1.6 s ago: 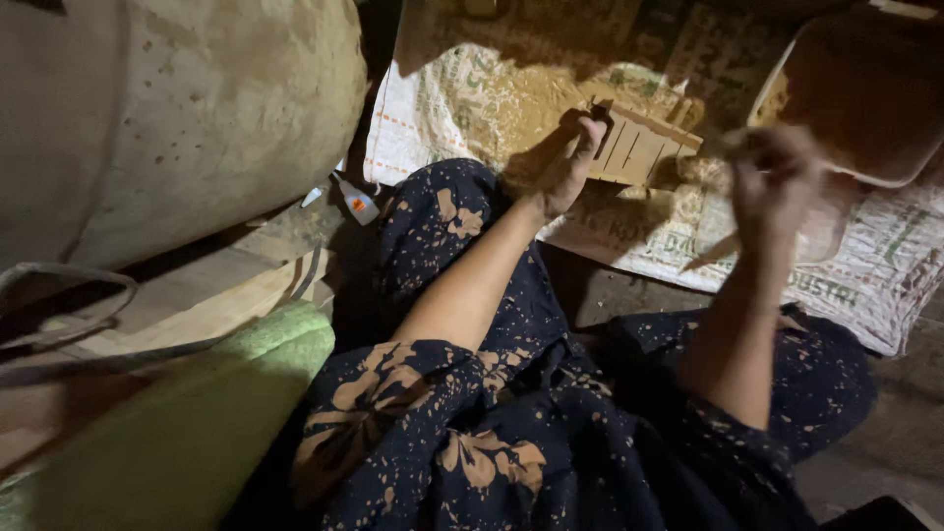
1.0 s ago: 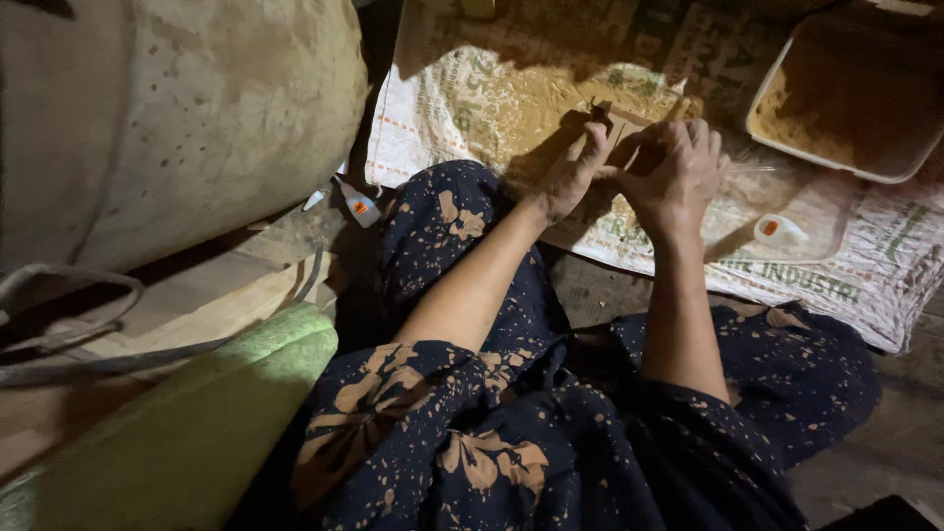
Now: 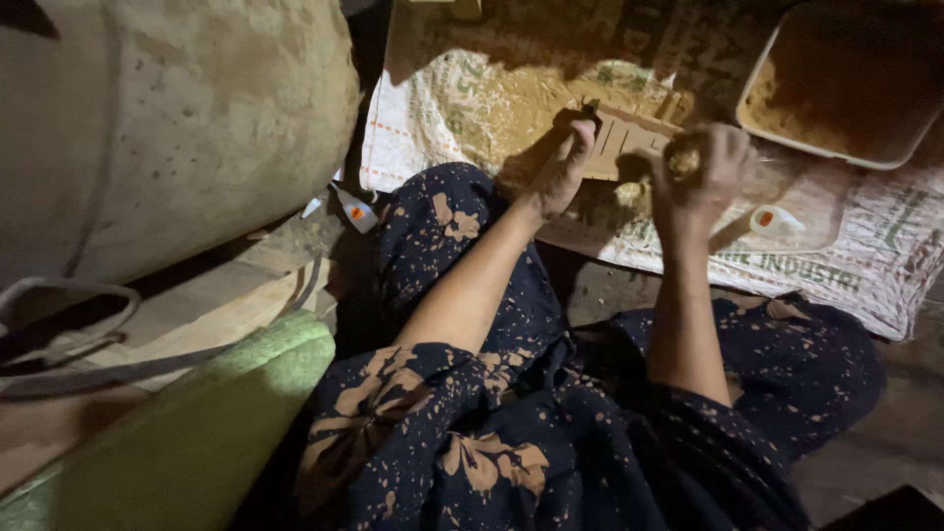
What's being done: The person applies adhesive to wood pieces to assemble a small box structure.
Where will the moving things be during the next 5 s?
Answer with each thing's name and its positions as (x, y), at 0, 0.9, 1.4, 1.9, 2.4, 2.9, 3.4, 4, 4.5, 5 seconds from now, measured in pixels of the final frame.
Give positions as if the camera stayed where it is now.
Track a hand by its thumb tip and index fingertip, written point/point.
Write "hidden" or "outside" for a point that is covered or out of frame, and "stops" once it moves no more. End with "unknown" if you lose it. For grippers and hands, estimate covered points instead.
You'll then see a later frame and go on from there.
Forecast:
left hand: (584, 136)/(599, 134) (566, 125)/(594, 126) (587, 125)/(592, 128) (552, 121)/(593, 116) (588, 123)/(612, 134) (587, 130)/(609, 126) (574, 121)/(592, 114) (583, 129)/(604, 143) (590, 124)/(604, 142) (567, 132)/(588, 141)
right hand: (670, 146)/(683, 140) (626, 163)/(690, 144) (796, 112)/(778, 116) (753, 112)/(743, 127) (586, 168)/(598, 163) (618, 135)/(616, 136) (785, 126)/(773, 125) (600, 169)/(616, 166) (613, 151)/(638, 155) (602, 173)/(643, 157)

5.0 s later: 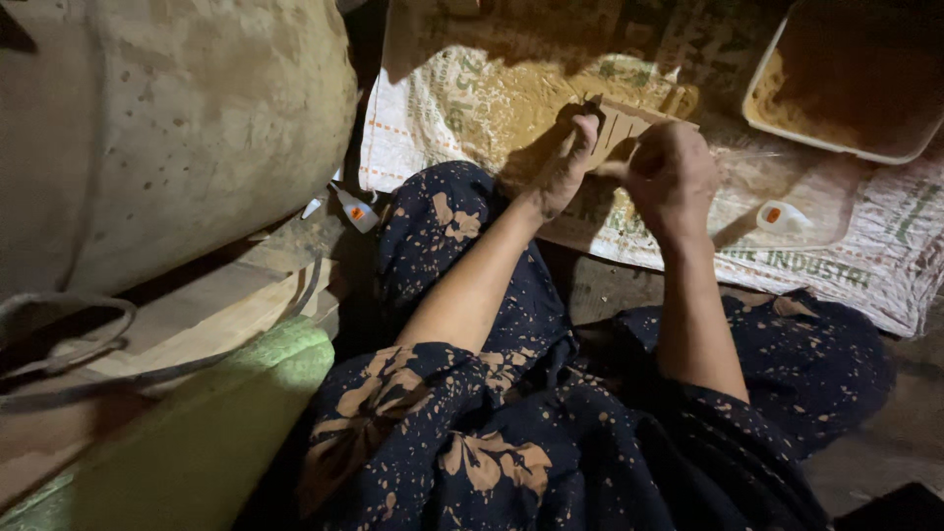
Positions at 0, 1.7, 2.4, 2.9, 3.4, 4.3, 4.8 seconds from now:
left hand: (567, 126)/(589, 136) (563, 132)/(569, 123) (586, 136)/(603, 119) (578, 131)/(589, 112) (564, 130)/(587, 111) (588, 129)/(603, 121) (575, 132)/(590, 115)
right hand: (603, 169)/(645, 153) (673, 169)/(673, 173) (620, 162)/(645, 163) (789, 95)/(781, 96) (676, 159)/(666, 149) (610, 149)/(624, 144) (813, 92)/(791, 101)

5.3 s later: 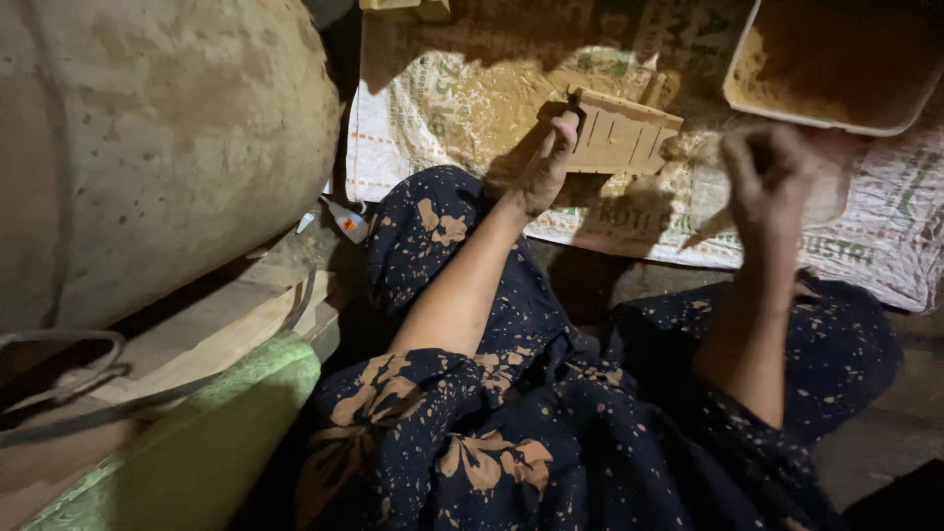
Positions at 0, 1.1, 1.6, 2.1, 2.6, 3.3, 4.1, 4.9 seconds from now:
white glue bottle with orange label: (772, 198) (772, 198) (772, 198) (772, 198) (772, 198) (772, 198) (780, 205) (601, 215)
left hand: (567, 131)/(579, 114) (571, 131)/(584, 111) (566, 127)/(577, 113) (568, 128)/(572, 109) (568, 127)/(578, 112) (580, 137)/(589, 127) (559, 141)/(572, 118) (586, 132)/(593, 137)
right hand: (725, 138)/(725, 148) (652, 163)/(674, 158) (723, 123)/(731, 122) (791, 86)/(772, 98) (628, 165)/(644, 167) (636, 143)/(684, 125) (757, 180)/(802, 187) (602, 217)/(613, 205)

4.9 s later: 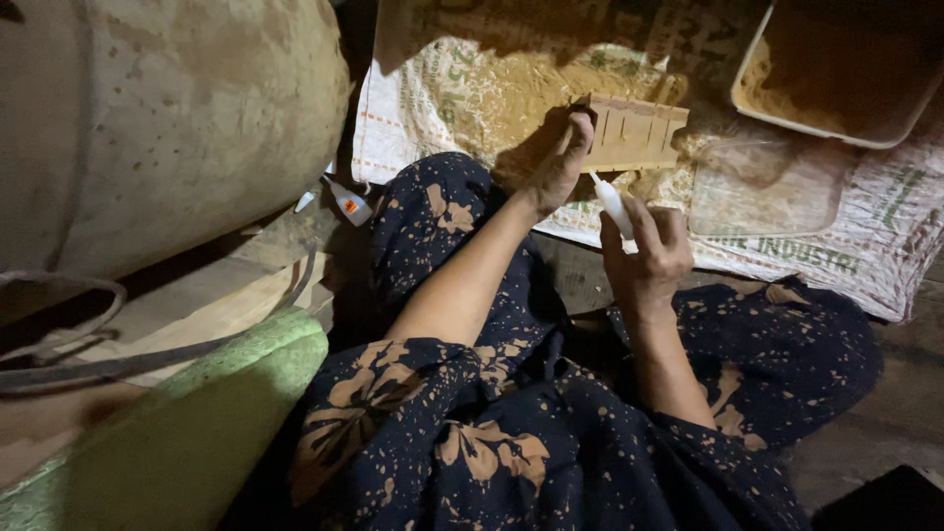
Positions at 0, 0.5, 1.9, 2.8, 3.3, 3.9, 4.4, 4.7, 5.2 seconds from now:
white glue bottle with orange label: (614, 207) (604, 207) (596, 205) (619, 205) (637, 205) (658, 204) (674, 202) (680, 201) (744, 187)
left hand: (601, 126)/(603, 133) (594, 120)/(603, 129) (598, 125)/(603, 124) (594, 125)/(599, 133) (590, 127)/(593, 148) (586, 131)/(595, 137) (580, 135)/(593, 138) (572, 135)/(584, 130) (556, 134)/(565, 116)
right hand: (612, 211)/(625, 199) (606, 206)/(611, 200) (606, 209)/(601, 199) (628, 204)/(623, 200) (643, 205)/(640, 198) (659, 201)/(662, 197) (675, 202)/(677, 195) (682, 202)/(687, 196) (729, 196)/(757, 192)

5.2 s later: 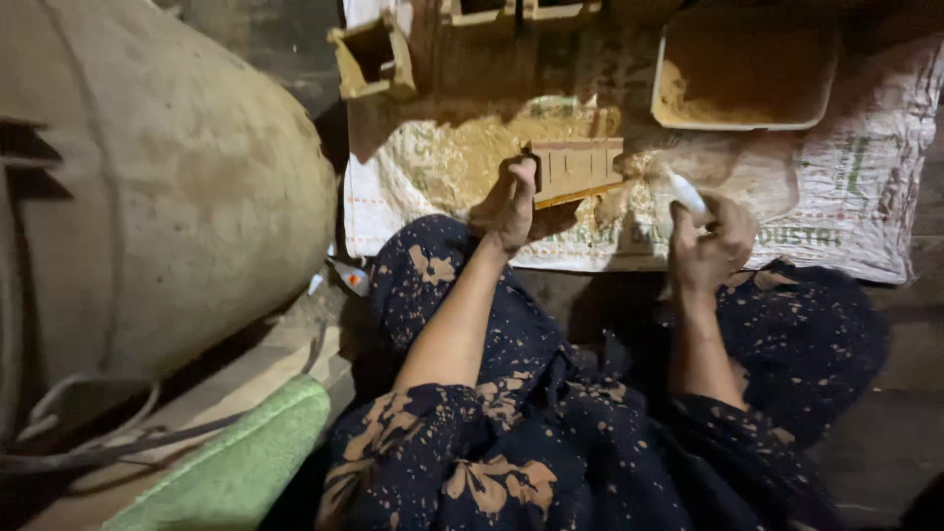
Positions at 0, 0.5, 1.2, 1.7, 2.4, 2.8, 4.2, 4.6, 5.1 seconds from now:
small grooved wooden box: (574, 170) (518, 136) (560, 133) (590, 146) (570, 155) (562, 151) (572, 157) (574, 157) (564, 156)
white glue bottle with orange label: (687, 195) (734, 193) (729, 205) stops
left hand: (518, 180)/(527, 163) (498, 173)/(507, 153) (535, 192)/(529, 187) (559, 206)/(546, 206) (548, 174)/(539, 180) (536, 167)/(533, 174) (545, 167)/(548, 150) (545, 167)/(549, 160) (530, 159)/(520, 135)
right hand: (680, 205)/(702, 196) (723, 201)/(749, 195) (726, 211)/(751, 194) (683, 174)/(676, 167) (710, 121)/(715, 103) (707, 107)/(698, 117) (601, 189)/(623, 174) (599, 188)/(622, 171) (711, 109)/(721, 125)

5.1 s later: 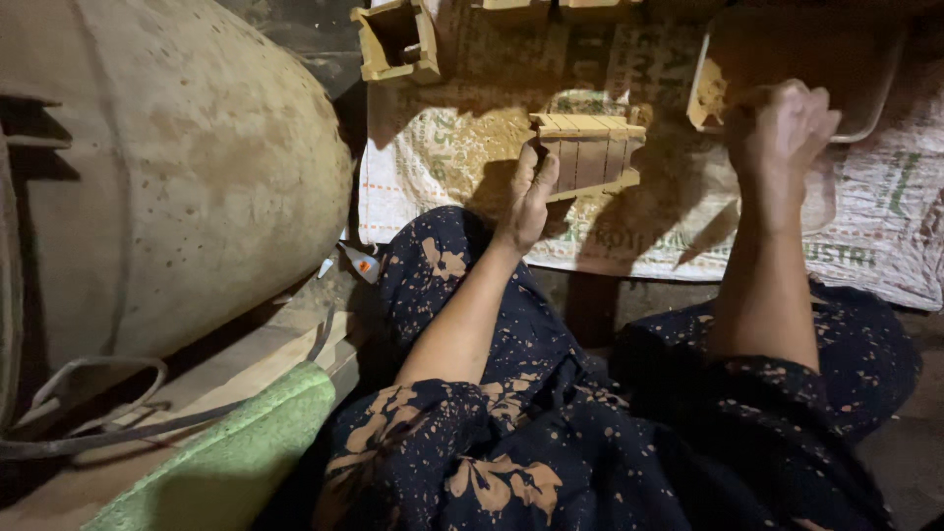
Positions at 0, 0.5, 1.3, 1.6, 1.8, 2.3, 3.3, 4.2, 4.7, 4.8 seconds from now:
left hand: (551, 158)/(541, 129) (546, 156)/(553, 144) (550, 147)/(556, 150) (553, 155)/(551, 152) (545, 156)/(535, 132) (532, 151)/(534, 128) (529, 145)/(539, 122) (523, 147)/(530, 126) (527, 140)/(537, 124) (527, 138)/(541, 125)
right hand: (748, 107)/(757, 125) (657, 156)/(659, 162) (580, 189)/(586, 162) (671, 130)/(678, 133) (729, 110)/(742, 105) (659, 146)/(649, 152) (570, 198)/(577, 182) (746, 108)/(750, 95) (609, 172)/(604, 178) (588, 175)/(581, 178)

